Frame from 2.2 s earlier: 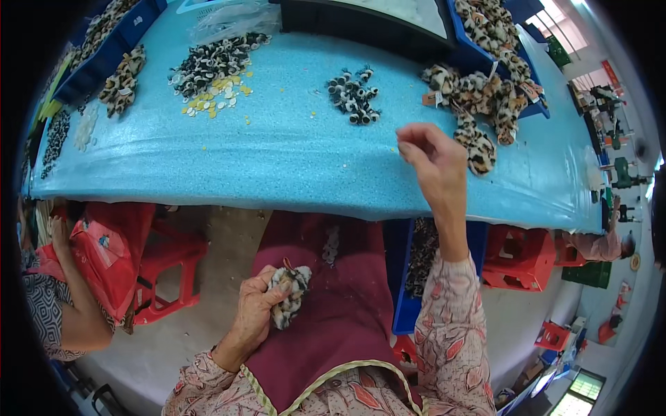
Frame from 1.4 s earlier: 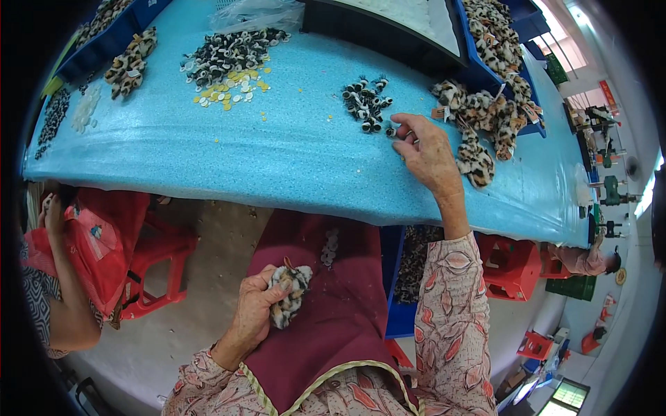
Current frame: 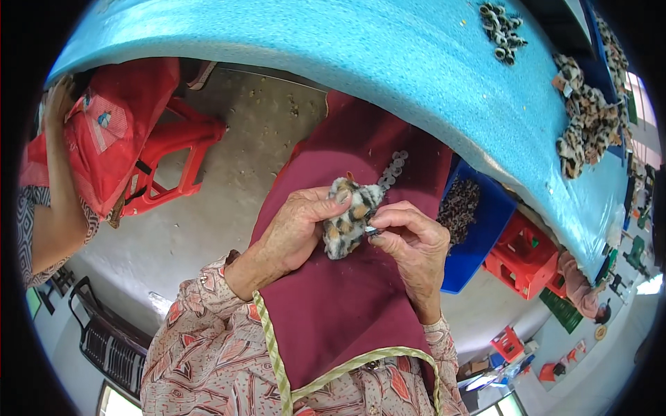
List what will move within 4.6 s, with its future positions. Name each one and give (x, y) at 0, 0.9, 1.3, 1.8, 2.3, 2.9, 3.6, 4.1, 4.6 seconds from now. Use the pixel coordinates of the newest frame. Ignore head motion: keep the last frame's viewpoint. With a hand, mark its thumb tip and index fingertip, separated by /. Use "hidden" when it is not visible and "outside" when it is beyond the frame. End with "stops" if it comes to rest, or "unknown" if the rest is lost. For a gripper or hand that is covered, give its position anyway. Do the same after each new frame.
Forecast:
leopard-print plush toy skin: (349, 218) (357, 225) (359, 218) (368, 221) (374, 249) (337, 263) (350, 292) (355, 293) (356, 294)
black plastic toy eye: (371, 230) (405, 211) (371, 232) hidden hidden hidden hidden hidden hidden
translucent plastic washer: hidden hidden hidden hidden hidden hidden hidden (387, 213) (354, 260)
left hand: (344, 190)/(362, 201) (356, 193)/(368, 208) (364, 214)/(365, 210) (361, 257)/(371, 226) (354, 267)/(375, 251) (329, 258)/(333, 251) (329, 270)/(355, 271) (339, 282)/(350, 277) (339, 283)/(351, 282)
right hand: (373, 235)/(375, 221) (398, 220)/(404, 206) (370, 241)/(376, 226) (369, 245)/(373, 237) (394, 242)/(392, 226) (358, 298)/(362, 294) (408, 155)/(404, 145) (392, 209)/(388, 196) (357, 262)/(353, 247)

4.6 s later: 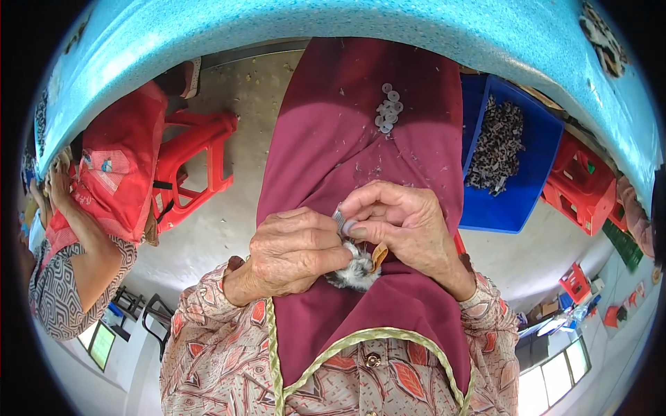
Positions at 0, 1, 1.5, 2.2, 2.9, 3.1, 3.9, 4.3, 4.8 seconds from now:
leopard-print plush toy skin: (356, 268) (357, 256) (352, 246) (351, 244) (338, 232) (338, 230) (385, 237) (406, 227) (545, 207)
left hand: (336, 257)/(344, 255) (326, 237)/(343, 229) (347, 240)/(354, 214) (361, 248)/(353, 219) (336, 224)/(337, 209) (336, 223)/(337, 210) (374, 245)/(403, 222) (379, 207)/(415, 209) (429, 178)/(430, 184)
right hand: (353, 228)/(344, 212) (362, 227)/(358, 211) (367, 244)/(373, 220) (352, 256)/(364, 234) (338, 243)/(357, 219) (338, 244)/(354, 219) (417, 208)/(418, 206) (438, 214)/(439, 214) (563, 224)/(568, 221)

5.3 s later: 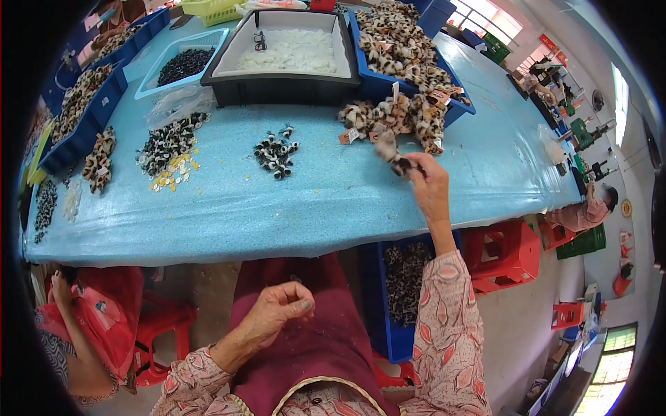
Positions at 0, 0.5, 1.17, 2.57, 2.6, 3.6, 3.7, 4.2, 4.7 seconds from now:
leopard-print plush toy skin: (395, 155) (294, 272) (277, 325) (271, 335) (271, 336) (279, 339) (277, 338) (273, 340) (275, 332)
black plastic toy eye: hidden hidden hidden hidden hidden (291, 170) (290, 170) (309, 182) (293, 331)
left hand: (311, 302)/(310, 304) (285, 268)/(293, 265) (274, 324)/(270, 314) (265, 326)/(281, 322) (266, 326)/(281, 323) (274, 333)/(285, 325) (273, 332)/(282, 324) (270, 333)/(279, 325) (274, 324)/(282, 320)
right hand: (408, 173)/(406, 160) (340, 271)/(322, 260) (302, 313)/(294, 310) (291, 321)/(291, 323) (292, 321)/(293, 324) (306, 176)/(304, 165) (297, 173)/(295, 161) (314, 186)/(308, 175) (296, 334)/(292, 325)

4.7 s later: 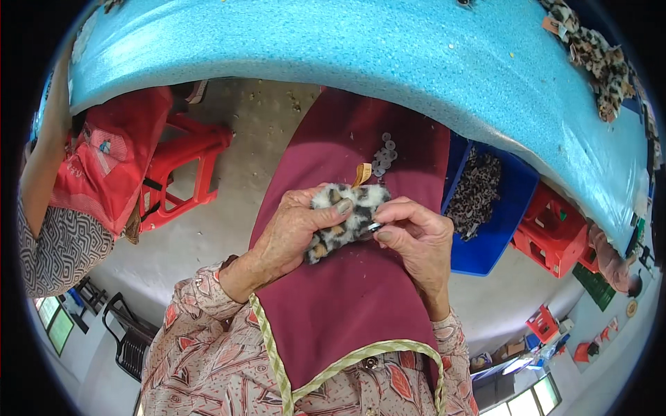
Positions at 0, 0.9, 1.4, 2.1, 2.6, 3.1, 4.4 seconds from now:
leopard-print plush toy skin: (346, 216) (338, 230) (339, 258) (343, 268) (342, 267) (338, 267) (338, 262)
left hand: (348, 204)/(358, 198) (341, 249)/(349, 225) (345, 258)/(347, 244) (333, 261)/(345, 252) (324, 259)/(342, 252) (329, 283)/(341, 286) (339, 262)/(346, 238)
right hand: (376, 232)/(376, 217) (352, 234)/(351, 230) (357, 269)/(357, 247) (410, 144)/(407, 137) (393, 146)/(387, 125) (386, 184)/(382, 171) (354, 259)/(354, 247)

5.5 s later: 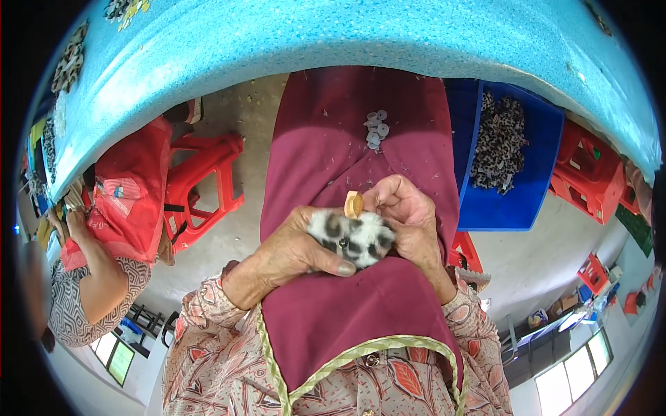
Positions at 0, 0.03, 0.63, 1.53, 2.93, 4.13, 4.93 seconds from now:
leopard-print plush toy skin: (351, 236) (351, 236) (346, 221) (306, 187) (328, 181) (346, 236) (313, 268)
black plastic toy eye: (343, 243) (344, 246) (344, 220) hidden (327, 182) hidden hidden
black plastic toy eye: hidden hidden hidden outside (358, 191) hidden hidden
left hand: (355, 260)/(359, 224) (358, 263)/(361, 228) (358, 231)/(361, 214) (311, 186)/(318, 167) (338, 190)/(331, 166) (360, 261)/(357, 223) (317, 282)/(308, 269)
right hand: (364, 222)/(375, 204) (364, 219)/(376, 201) (376, 203)/(370, 189) outside (363, 198)/(360, 178) (362, 220)/(356, 209) (347, 276)/(344, 286)

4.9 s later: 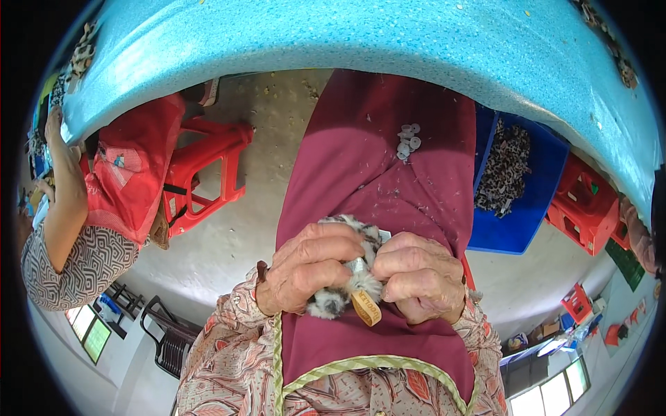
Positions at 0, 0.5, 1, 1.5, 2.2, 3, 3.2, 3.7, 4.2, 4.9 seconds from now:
leopard-print plush toy skin: (349, 268) (343, 267) (339, 261) (341, 266) (367, 258) (356, 260) (355, 257) (358, 240) (364, 238) (378, 217)
translucent plastic washer: hidden hidden hidden hidden (416, 144) (368, 229) (369, 230) (374, 221) hidden hidden
left hand: (345, 283)/(347, 269) (351, 289)/(358, 293) (342, 292)/(346, 301) (337, 286)/(336, 286) (361, 259)/(384, 253) (363, 264)/(367, 255) (362, 258)/(368, 250) (368, 236)/(379, 207) (375, 238)/(377, 212) (380, 223)/(389, 199)
right hand: (380, 279)/(385, 288) (379, 318)/(387, 311) (373, 334)/(380, 320) (368, 315)/(373, 311) (428, 151)/(427, 141) (374, 229)/(366, 217) (377, 232)/(369, 221) (384, 224)/(380, 213) (379, 243)/(385, 224) (404, 207)/(407, 196)

